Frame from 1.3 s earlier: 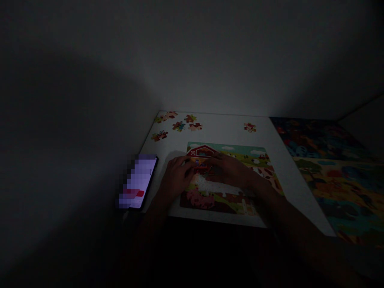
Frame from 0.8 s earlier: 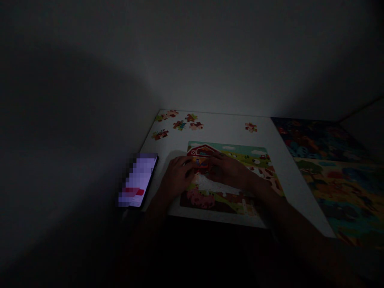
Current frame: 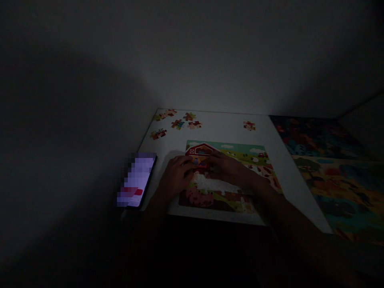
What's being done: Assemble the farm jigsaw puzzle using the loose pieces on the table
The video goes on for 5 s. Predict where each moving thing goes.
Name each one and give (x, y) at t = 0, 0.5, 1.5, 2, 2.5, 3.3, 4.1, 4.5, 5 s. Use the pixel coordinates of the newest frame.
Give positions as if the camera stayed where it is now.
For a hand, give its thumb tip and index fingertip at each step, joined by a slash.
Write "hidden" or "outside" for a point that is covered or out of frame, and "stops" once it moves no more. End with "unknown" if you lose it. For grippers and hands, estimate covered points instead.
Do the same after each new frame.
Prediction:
right hand: (205, 176)/(199, 166) (206, 169)/(202, 152) (251, 133)/(248, 132) (245, 129)/(250, 124) (249, 130)/(250, 130) (248, 131)/(249, 133) (207, 130)/(205, 129) (179, 136)/(174, 131) (154, 138)/(152, 132)

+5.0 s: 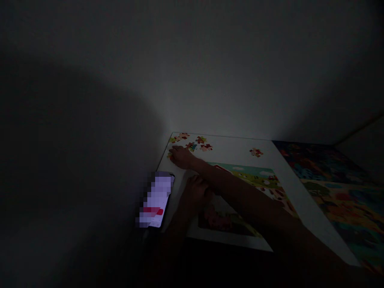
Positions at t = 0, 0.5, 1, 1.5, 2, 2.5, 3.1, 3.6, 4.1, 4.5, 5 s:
red, yellow and green puzzle piece: (171, 154) (177, 154) (185, 152) (206, 161) (220, 173) (235, 174) (232, 178) (233, 181) (233, 184) stops
left hand: (209, 189)/(213, 186) (208, 187)/(213, 185) (207, 186)/(214, 182) (203, 178)/(204, 169) (212, 185)/(214, 179) (213, 188)/(215, 182) (230, 186)/(230, 170) (230, 189)/(230, 174) (231, 193)/(230, 177) (231, 194)/(232, 179) (231, 196)/(233, 180)
right hand: (172, 158)/(170, 153) (177, 157)/(178, 151) (185, 154)/(186, 156) (207, 161)/(206, 156) (225, 181)/(218, 165) (236, 173)/(237, 166) (235, 175)/(237, 171) (239, 187)/(235, 178) (241, 192)/(231, 180) (243, 193)/(231, 182) (244, 196)/(232, 187)

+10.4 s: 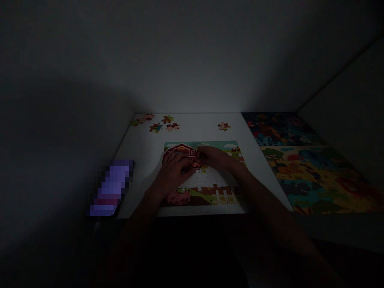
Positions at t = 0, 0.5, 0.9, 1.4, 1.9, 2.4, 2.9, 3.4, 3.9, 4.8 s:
red, cream and yellow puzzle piece: (224, 126) (224, 126) (224, 126) (223, 127) (226, 126) (222, 126) (217, 130) (209, 134) (206, 138) (207, 143)
left hand: (193, 170)/(193, 164) (193, 165)/(194, 161) (190, 144)/(190, 146) (191, 141)/(190, 142) (191, 142)/(191, 143) (191, 142)/(191, 143) (191, 141)/(191, 144) (196, 145)/(197, 144) (198, 145)/(200, 146) (198, 145)/(203, 144)
right hand: (198, 162)/(198, 161) (210, 136)/(209, 137) (229, 125)/(230, 123) (222, 130)/(227, 127) (226, 128)/(232, 126) (223, 125)/(229, 126) (219, 129)/(223, 126) (211, 136)/(214, 131) (209, 141)/(213, 134) (208, 148)/(204, 138)

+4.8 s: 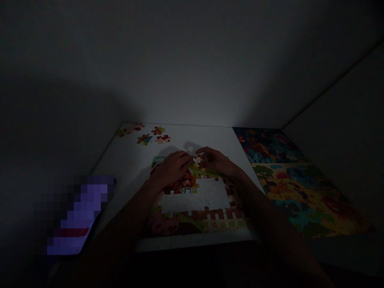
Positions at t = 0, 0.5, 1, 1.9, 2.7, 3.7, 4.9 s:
red, cream and yellow puzzle piece: (199, 161) (204, 171) (205, 175) (202, 183) (202, 181) (201, 184) (200, 184)
left hand: (190, 162)/(195, 160) (191, 164)/(193, 163) (191, 167)/(193, 163) (193, 176)/(195, 163) (201, 189)/(202, 176) (200, 192)/(201, 176) (200, 193)/(202, 177)
right hand: (200, 166)/(197, 155) (201, 167)/(204, 163) (203, 169)/(199, 164) (204, 181)/(202, 177) (207, 190)/(203, 179) (206, 192)/(197, 177) (207, 190)/(198, 180)

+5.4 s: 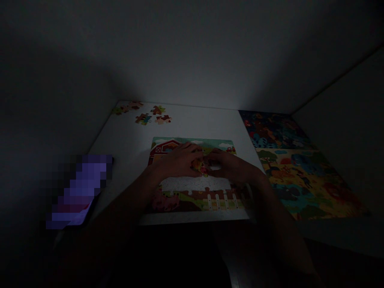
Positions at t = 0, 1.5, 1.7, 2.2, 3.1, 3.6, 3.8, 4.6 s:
left hand: (201, 174)/(203, 160) (196, 161)/(202, 158) (194, 158)/(203, 156) (192, 156)/(202, 154) (196, 158)/(203, 156) (194, 159)/(201, 153) (196, 158)/(203, 151) (195, 154)/(203, 153)
right hand: (207, 171)/(197, 164) (204, 159)/(203, 157) (204, 156)/(202, 154) (203, 140)/(195, 135) (143, 121)/(145, 119) (142, 127)/(151, 119) (143, 126)/(151, 120) (170, 117)/(171, 116)

